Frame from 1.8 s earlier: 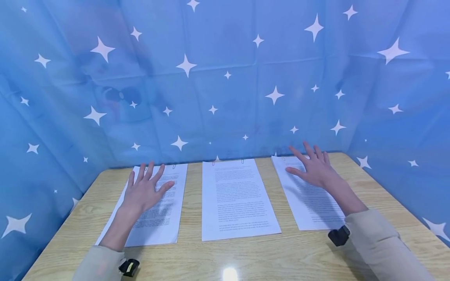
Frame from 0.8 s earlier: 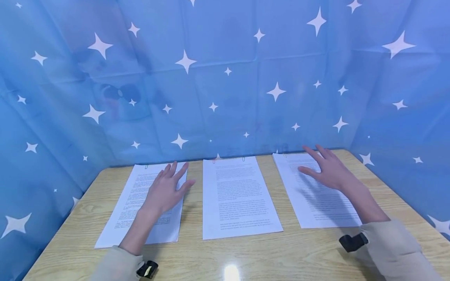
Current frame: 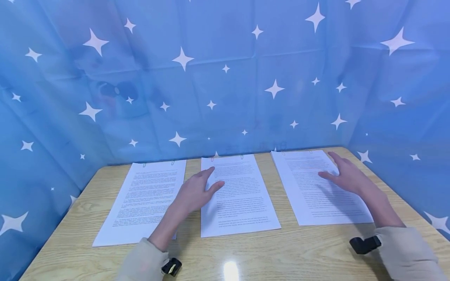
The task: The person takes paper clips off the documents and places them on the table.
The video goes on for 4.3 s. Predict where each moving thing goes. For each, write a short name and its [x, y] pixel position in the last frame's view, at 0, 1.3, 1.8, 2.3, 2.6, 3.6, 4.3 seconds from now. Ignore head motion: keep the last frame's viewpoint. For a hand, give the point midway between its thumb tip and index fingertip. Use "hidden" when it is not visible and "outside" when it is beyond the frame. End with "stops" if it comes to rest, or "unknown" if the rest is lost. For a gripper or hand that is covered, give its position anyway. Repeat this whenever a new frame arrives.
printed white paper document: [314, 186] [314, 186] [316, 186] [316, 179] [317, 176] [309, 168] [286, 165]
yellow paper clip: [310, 152] [310, 152] [310, 152] [312, 146] [312, 142] [307, 127] [287, 117]
yellow paper clip: [283, 155] [283, 155] [283, 155] [283, 151] [283, 148] [275, 137] [253, 128]
left hand: [224, 175] [257, 182] [271, 184] [282, 188] [292, 191] [287, 178] [263, 168]

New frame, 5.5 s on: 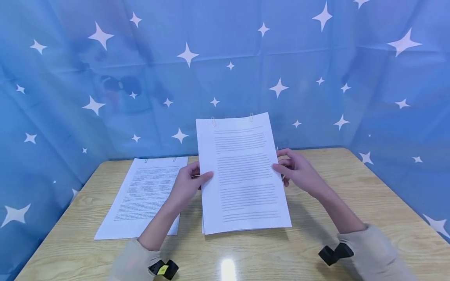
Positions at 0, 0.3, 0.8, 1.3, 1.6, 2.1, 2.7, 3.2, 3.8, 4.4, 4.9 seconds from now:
printed white paper document: [240, 172] [232, 172] [230, 176] [231, 184] [234, 190] [234, 197] [233, 203] [231, 201] [230, 193] [229, 190] [229, 189]
yellow paper clip: [252, 117] [248, 116] [249, 118] [257, 125] [265, 133] [274, 147] [277, 150] [283, 148] [288, 154] [286, 168] [284, 181]
yellow paper clip: [214, 121] [207, 121] [205, 123] [209, 128] [214, 136] [222, 144] [226, 153] [223, 149] [216, 135] [213, 132] [212, 131]
left hand: [217, 171] [209, 174] [207, 178] [206, 179] [208, 182] [209, 185] [210, 187] [208, 186] [206, 183] stops
right hand: [279, 163] [273, 166] [271, 171] [271, 168] [275, 159] [283, 151] [284, 154] [294, 147] [298, 151] [292, 170] [290, 181]

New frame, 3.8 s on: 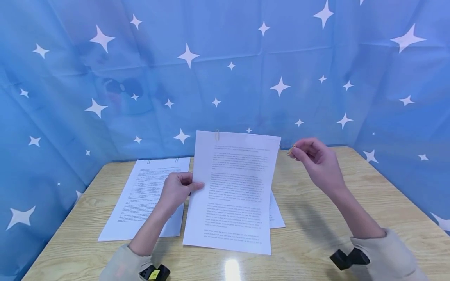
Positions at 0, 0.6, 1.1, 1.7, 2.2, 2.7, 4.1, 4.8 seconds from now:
yellow paper clip: [290, 153] [288, 168] [286, 181] [286, 198] [288, 210] [288, 212] stops
right hand: [300, 150] [294, 169] [292, 181] [293, 197] [292, 207] [293, 212] [291, 168] [277, 155]

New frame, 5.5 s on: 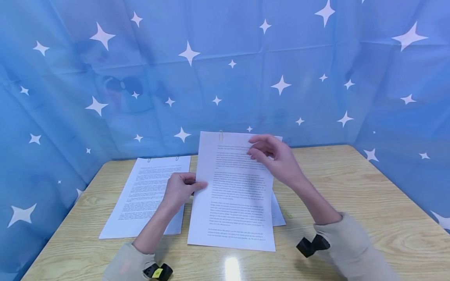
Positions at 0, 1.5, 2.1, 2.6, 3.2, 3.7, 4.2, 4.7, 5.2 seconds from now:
yellow paper clip: [221, 135] [230, 147] [232, 146] [240, 141] [257, 152] [272, 162] [282, 177] [289, 190] [290, 203]
right hand: [256, 147] [237, 146] [240, 143] [249, 139] [264, 150] [279, 160] [288, 175] [294, 191] [297, 202]

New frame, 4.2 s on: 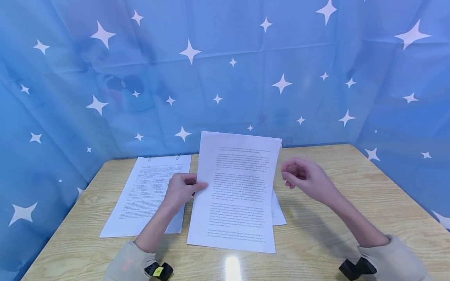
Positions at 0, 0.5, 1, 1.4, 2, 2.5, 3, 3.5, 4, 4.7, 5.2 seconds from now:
printed white paper document: [235, 193] [235, 193] [235, 192] [235, 192] [235, 193] [235, 192] [234, 192] [233, 190] [233, 187] [236, 180] [253, 176]
yellow paper clip: [283, 176] [289, 190] [291, 203] [293, 210] [294, 213] stops
left hand: [211, 183] [211, 183] [212, 183] [211, 184] [211, 184] [211, 183] [211, 183] [210, 182] [209, 181] [211, 178] [220, 178]
right hand: [288, 175] [295, 190] [298, 201] [299, 208] [299, 209] [295, 197] [285, 179] [275, 167] [272, 175] [276, 169] [291, 162]

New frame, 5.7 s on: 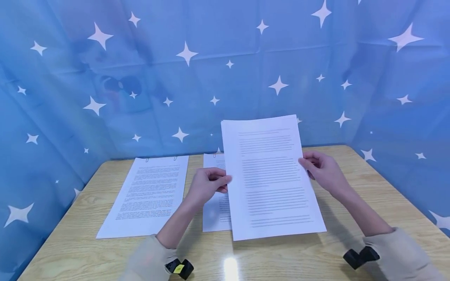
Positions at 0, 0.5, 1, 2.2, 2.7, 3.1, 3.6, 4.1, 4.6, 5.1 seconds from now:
printed white paper document: [268, 178] [287, 180] [306, 180] [323, 185] [326, 184] stops
left hand: [236, 179] [257, 184] [276, 184] [297, 185] [301, 186] [301, 184] [298, 189] [286, 189] [265, 186] [234, 182]
right hand: [305, 160] [322, 161] [338, 162] [353, 169] unknown

